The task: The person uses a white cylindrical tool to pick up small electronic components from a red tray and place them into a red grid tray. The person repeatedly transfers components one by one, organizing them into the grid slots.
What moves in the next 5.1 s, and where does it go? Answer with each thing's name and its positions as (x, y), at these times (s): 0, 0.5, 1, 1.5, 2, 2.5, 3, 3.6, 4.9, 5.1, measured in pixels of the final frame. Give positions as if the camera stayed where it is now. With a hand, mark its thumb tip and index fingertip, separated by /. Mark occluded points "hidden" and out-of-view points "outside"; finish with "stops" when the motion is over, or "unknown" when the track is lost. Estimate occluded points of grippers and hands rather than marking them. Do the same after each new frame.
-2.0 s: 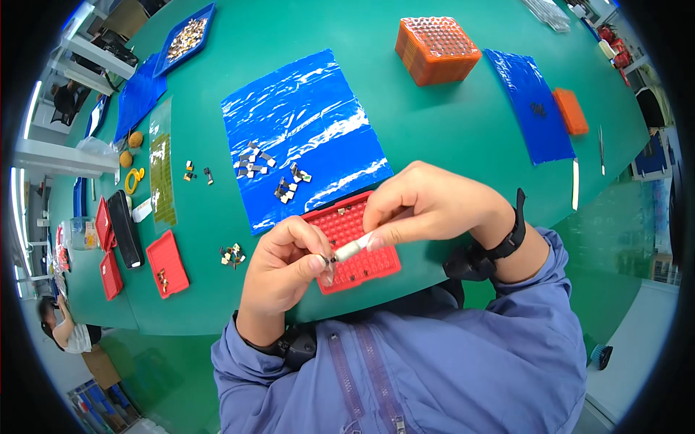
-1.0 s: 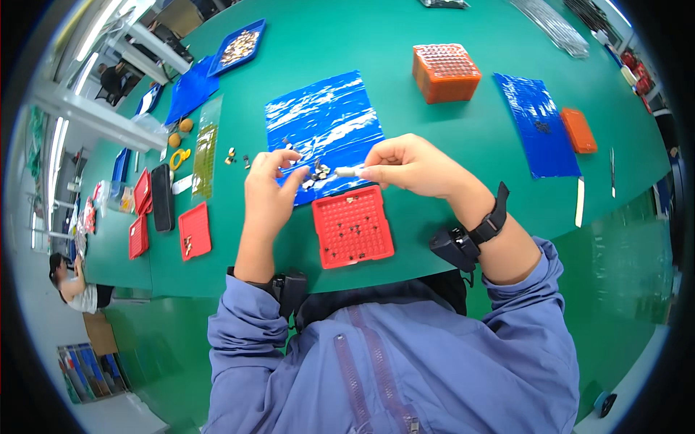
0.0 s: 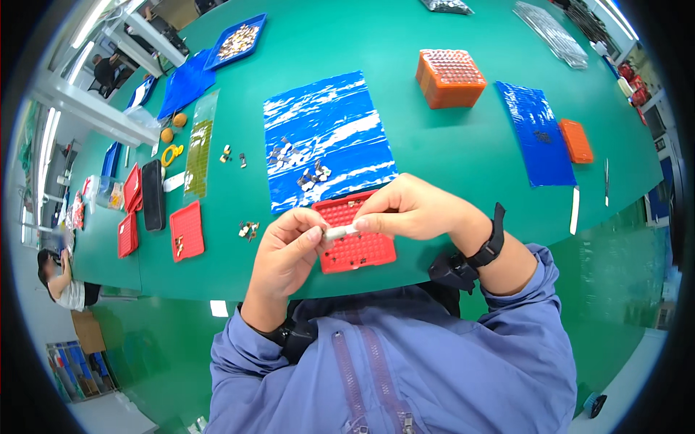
white cylindrical tool: (353, 229) (338, 222) (343, 224) (340, 230) (343, 231) (362, 215) (379, 200) stops
small electronic component: (324, 235) (297, 228) (299, 234) (306, 238) (312, 238) (330, 245) (348, 237) (341, 237) hidden hidden
left hand: (313, 232)/(317, 225) (297, 223)/(297, 215) (301, 229)/(299, 219) (307, 233)/(304, 225) (311, 234)/(309, 231) (327, 239)/(321, 239) (342, 242)/(341, 236) (324, 240)/(328, 236) (250, 221)/(247, 215) (252, 220)/(252, 213)
right hand: (361, 227)/(360, 231) (349, 228)/(352, 228) (345, 228)/(351, 229) (347, 233)/(357, 233) (352, 239)/(359, 233) (367, 235)/(377, 235) (380, 212)/(391, 202) stops

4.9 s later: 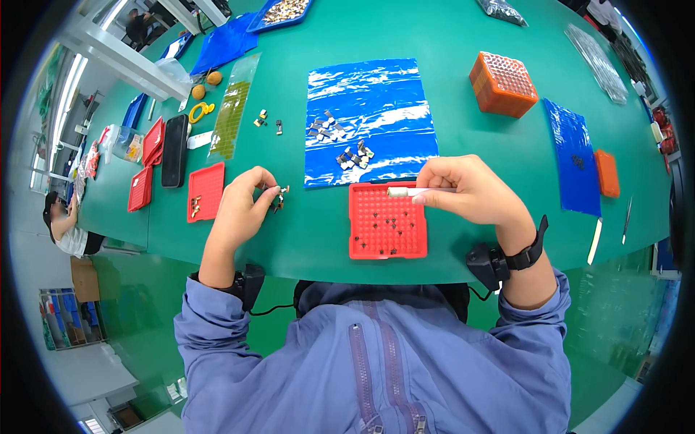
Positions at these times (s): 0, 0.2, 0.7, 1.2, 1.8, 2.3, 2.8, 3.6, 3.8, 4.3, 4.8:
white cylindrical tool: (417, 192) (417, 194) (417, 206) (399, 207) (401, 216) (402, 222) (405, 226) (410, 221) (417, 205) (416, 190) (415, 189)
small electronic component: (283, 190) (287, 188) (316, 200) (355, 206) (368, 225) (370, 231) (373, 234) (375, 233) (370, 229) (388, 227) (378, 232)
left hand: (275, 192)/(272, 185) (278, 191)/(279, 184) (307, 195)/(306, 191) (346, 197)/(356, 194) (358, 215)/(360, 213) (360, 224)/(359, 221) (364, 226)/(362, 224) (364, 226)/(362, 224) (365, 225)/(359, 221) (388, 235)/(382, 230) (370, 233)/(369, 227)
right hand: (418, 200)/(427, 195) (417, 201)/(427, 197) (413, 218)/(417, 211) (408, 201)/(413, 220) (403, 216)/(405, 221) (401, 226)/(405, 224) (408, 225)/(407, 225) (412, 234)/(419, 219) (415, 217)/(425, 205) (415, 199)/(426, 192) (413, 197)/(424, 191)

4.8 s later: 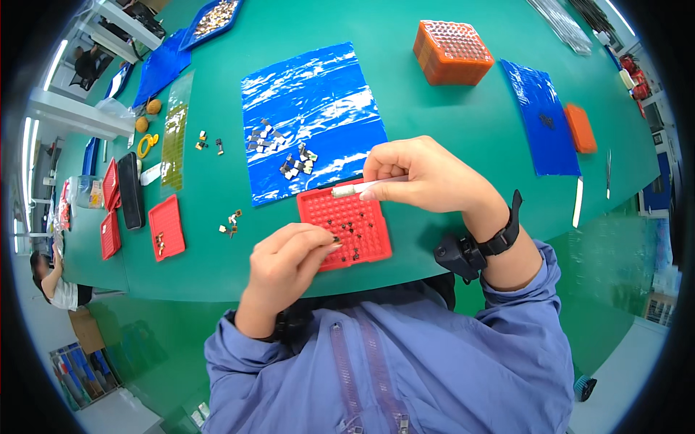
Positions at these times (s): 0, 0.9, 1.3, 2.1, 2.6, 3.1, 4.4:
white cylindrical tool: (366, 187) (366, 189) (370, 187) (351, 220) (358, 218) (357, 217) (354, 212)
left hand: (327, 242)/(324, 237) (253, 171)/(250, 153) (236, 211)/(233, 204) (306, 222)/(308, 218) (310, 227)/(308, 226) (311, 227)/(310, 227) (305, 217)/(309, 221)
right hand: (365, 197)/(377, 186) (367, 198)/(377, 188) (370, 196)/(381, 188) (354, 211)/(371, 224) (357, 222)/(369, 221) (361, 222)/(371, 218) (360, 207)/(365, 208)

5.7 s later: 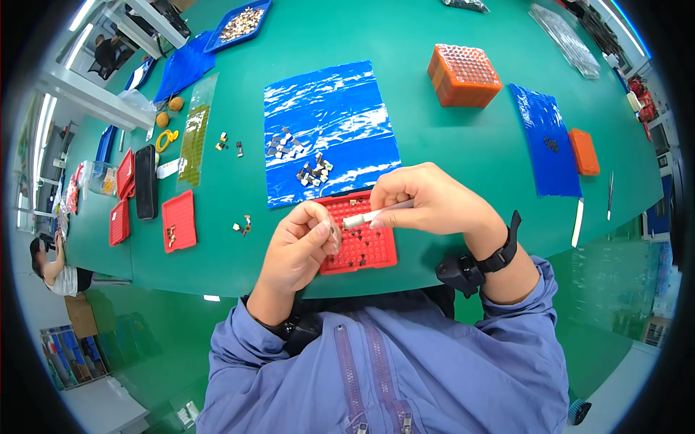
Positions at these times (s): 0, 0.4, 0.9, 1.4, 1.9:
small electronic component: (332, 228) (297, 185) (312, 176) hidden hidden
small electronic component: hidden hidden hidden (250, 220) (277, 205)
left hand: (325, 222)/(322, 226) (292, 187)/(293, 183) (310, 182)/(303, 172) (246, 223)/(239, 213) (280, 222)/(276, 217)

